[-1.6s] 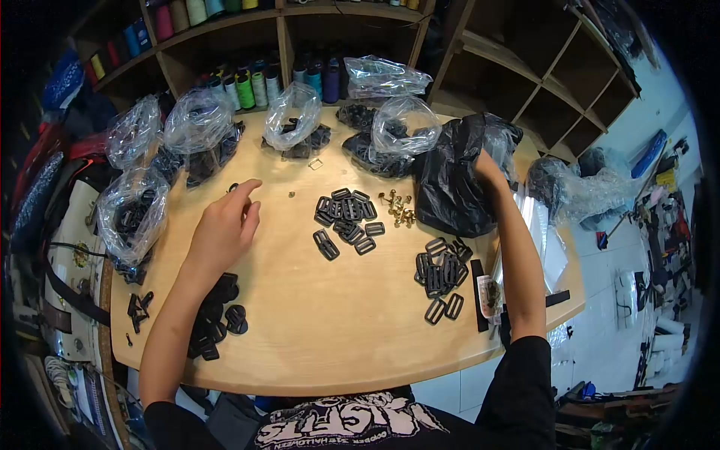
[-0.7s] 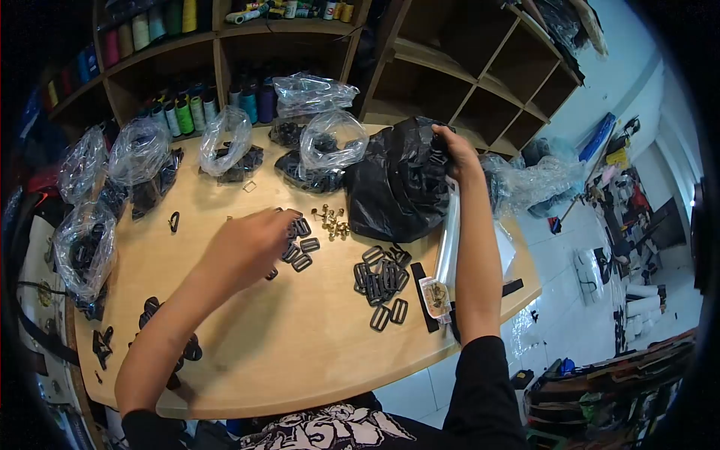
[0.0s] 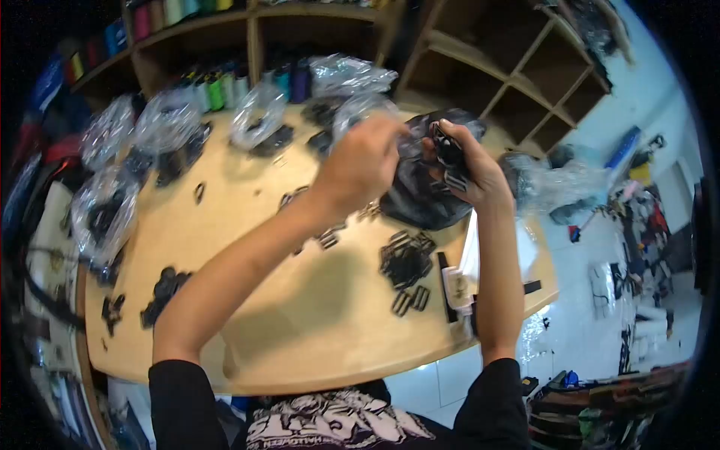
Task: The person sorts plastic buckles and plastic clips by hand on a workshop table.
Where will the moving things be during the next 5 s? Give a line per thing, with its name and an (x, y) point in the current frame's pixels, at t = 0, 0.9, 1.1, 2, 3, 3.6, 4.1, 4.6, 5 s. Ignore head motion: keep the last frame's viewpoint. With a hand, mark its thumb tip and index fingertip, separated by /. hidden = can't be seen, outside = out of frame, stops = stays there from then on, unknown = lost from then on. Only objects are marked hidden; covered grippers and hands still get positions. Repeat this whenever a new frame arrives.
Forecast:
handful of black buckles and rings: (449, 155) (280, 313) (278, 313) (270, 308) (270, 308) hidden hidden hidden hidden
black ladder-lock buckle: hidden (287, 262) (287, 262) (316, 252) (299, 271) (187, 293) (194, 288) stops
curved black plastic buckle: hidden hidden hidden (264, 324) (241, 316) (201, 346) (198, 317) (234, 247) (307, 193)
left hand: (392, 143)/(403, 130) (266, 293)/(265, 275) (261, 293)/(263, 274) (263, 336)/(249, 305) (250, 336)/(229, 309) (196, 353)/(198, 343) (200, 327)/(192, 314) (254, 324)/(245, 300) (282, 363)/(275, 338)
right hand: (443, 124)/(433, 130) (267, 315)/(260, 285) (263, 316)/(258, 285) (314, 266)/(313, 253) (299, 280)/(287, 263) (179, 306)/(159, 284) (210, 328)/(197, 304) (241, 249)/(237, 233) (311, 198)/(313, 176)

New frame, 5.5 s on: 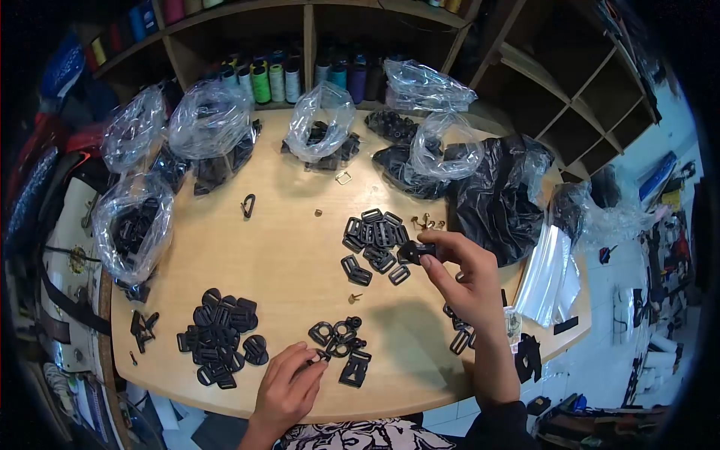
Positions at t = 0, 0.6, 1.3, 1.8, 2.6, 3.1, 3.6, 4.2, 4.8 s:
curved black plastic buckle: (416, 252) (423, 247) (324, 248) (191, 105) (191, 92) hidden hidden (172, 128) (160, 204)
left hand: (318, 376)/(322, 365) (322, 371)/(324, 358) (309, 378)/(316, 352) (304, 379)/(312, 355) (304, 378)/(309, 355) (307, 377)/(312, 355) (306, 379)/(315, 354) stops
right hand: (426, 259)/(427, 235) (427, 254)/(429, 227) (334, 260)/(325, 233) (193, 104)/(194, 85) (189, 91)/(195, 74) (231, 84)/(230, 75) (234, 129)/(227, 131) (173, 128)/(165, 125) (187, 271)/(157, 256)

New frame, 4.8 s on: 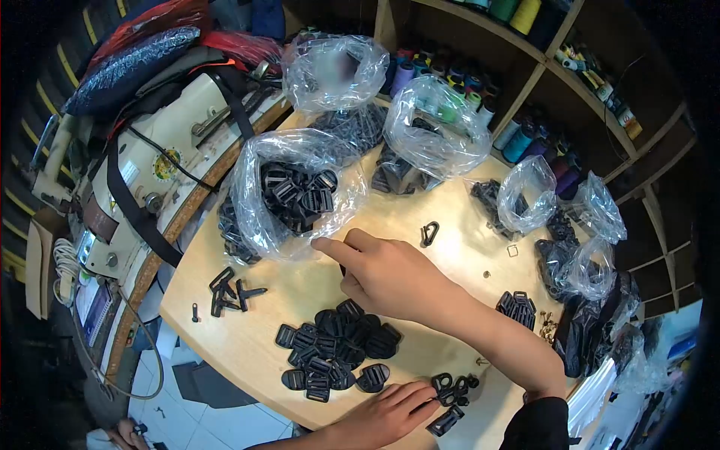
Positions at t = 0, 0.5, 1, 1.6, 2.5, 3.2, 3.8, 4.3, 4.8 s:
clear plastic bag of black buckles: (290, 195) (287, 190) (267, 174) (273, 197) (298, 197) stops
curved black plastic buckle: (379, 196) (329, 247) (326, 182) hidden hidden hidden hidden hidden hidden
black plastic swivel ring: hidden hidden hidden hidden (420, 394) hidden hidden (501, 423) (499, 423)
left hand: (417, 419)/(439, 400) (417, 420)/(439, 400) (414, 419)/(432, 402) (414, 416)/(428, 402) (405, 397)/(408, 371) (440, 408)/(463, 383) (453, 415)/(474, 405) (453, 410)/(461, 385) (459, 420)/(469, 399)
right hand: (353, 277)/(322, 242) (334, 260)/(323, 233) (323, 186)/(310, 166) (297, 150)/(307, 129) (443, 415)/(446, 389) (561, 424)/(567, 414) (508, 409)/(488, 403) (521, 411)/(512, 408) (520, 412)/(508, 407)

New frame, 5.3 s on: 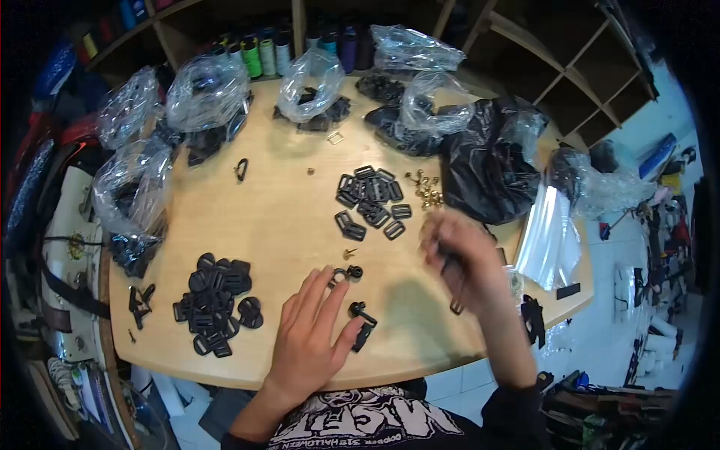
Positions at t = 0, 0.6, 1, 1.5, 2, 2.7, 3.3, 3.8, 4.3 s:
black side-release buckle: (362, 332) (353, 325) (309, 294) (317, 289) (314, 286) (272, 226) (253, 214) stops
left hand: (357, 323)/(344, 283) (349, 344)/(348, 317) (315, 312)/(285, 274) (317, 312)/(287, 274) (294, 306)/(281, 281) (272, 309)/(246, 284) (331, 307)/(327, 279) (326, 303)/(319, 280) (324, 301)/(317, 276)
right hand: (447, 226)/(427, 214) (419, 105)/(421, 103) (421, 73)/(424, 67) (337, 306)/(309, 268) (331, 296)/(326, 281) (284, 240)/(276, 210) (367, 289)/(359, 265) (372, 330)/(362, 314) (367, 317)/(352, 301)

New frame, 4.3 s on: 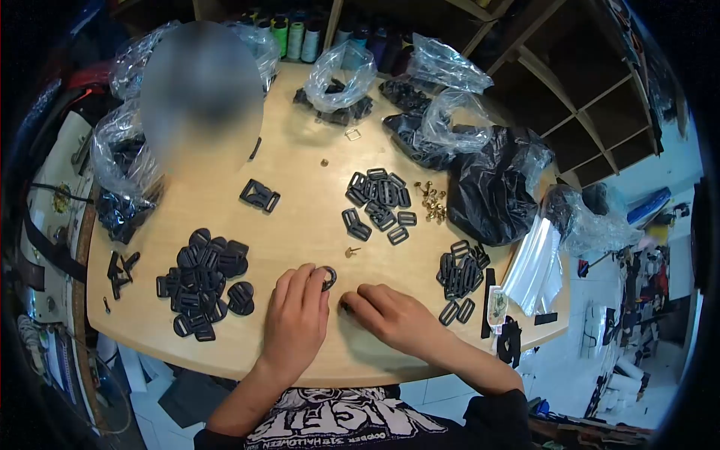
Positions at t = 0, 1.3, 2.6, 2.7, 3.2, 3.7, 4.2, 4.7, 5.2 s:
right hand: (362, 317)/(351, 300) (384, 198)/(381, 183) (519, 185)/(517, 170) (512, 180)/(510, 166) (491, 184)/(486, 171) (493, 170)/(487, 160) (528, 170)/(526, 168) (506, 173)/(500, 169) (534, 184)/(527, 179)

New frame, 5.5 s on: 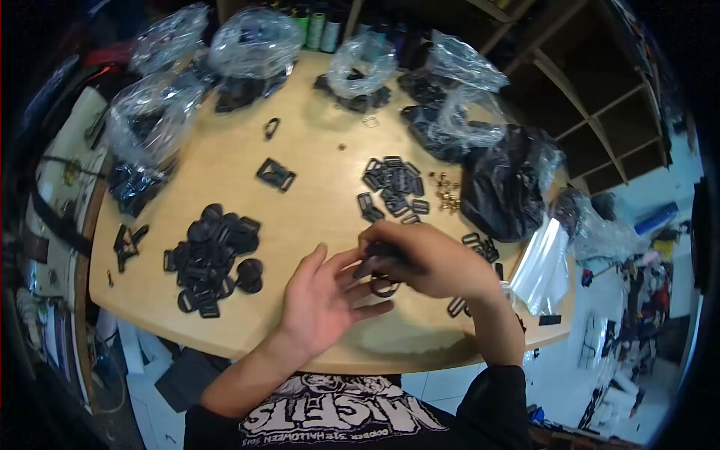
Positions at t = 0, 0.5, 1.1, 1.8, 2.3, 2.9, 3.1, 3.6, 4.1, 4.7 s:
handful of black plastic clips: (382, 265) (325, 287) (345, 289) (352, 294) (331, 297) (283, 286) (297, 291) (284, 293) (325, 281) (361, 278)
small black zipper pull: hidden hidden hidden hidden hidden (375, 299) (362, 266) (332, 191) (310, 136) (310, 136)
left hand: (326, 247)/(369, 251) (319, 246)/(365, 243) (336, 251)/(376, 255) (348, 248)/(381, 270) (326, 252)/(364, 273) (279, 248)/(307, 253) (292, 257)/(321, 263) (278, 261)/(301, 260) (318, 250)/(343, 255) (345, 254)/(367, 255)
right hand: (377, 271)/(367, 253) (342, 300)/(322, 259) (394, 256)/(388, 228) (362, 273)/(361, 255) (365, 239)/(364, 219) (374, 310)/(371, 295) (370, 248)/(370, 238) (313, 140)/(313, 134) (330, 288)/(333, 257) (352, 290)/(351, 262)

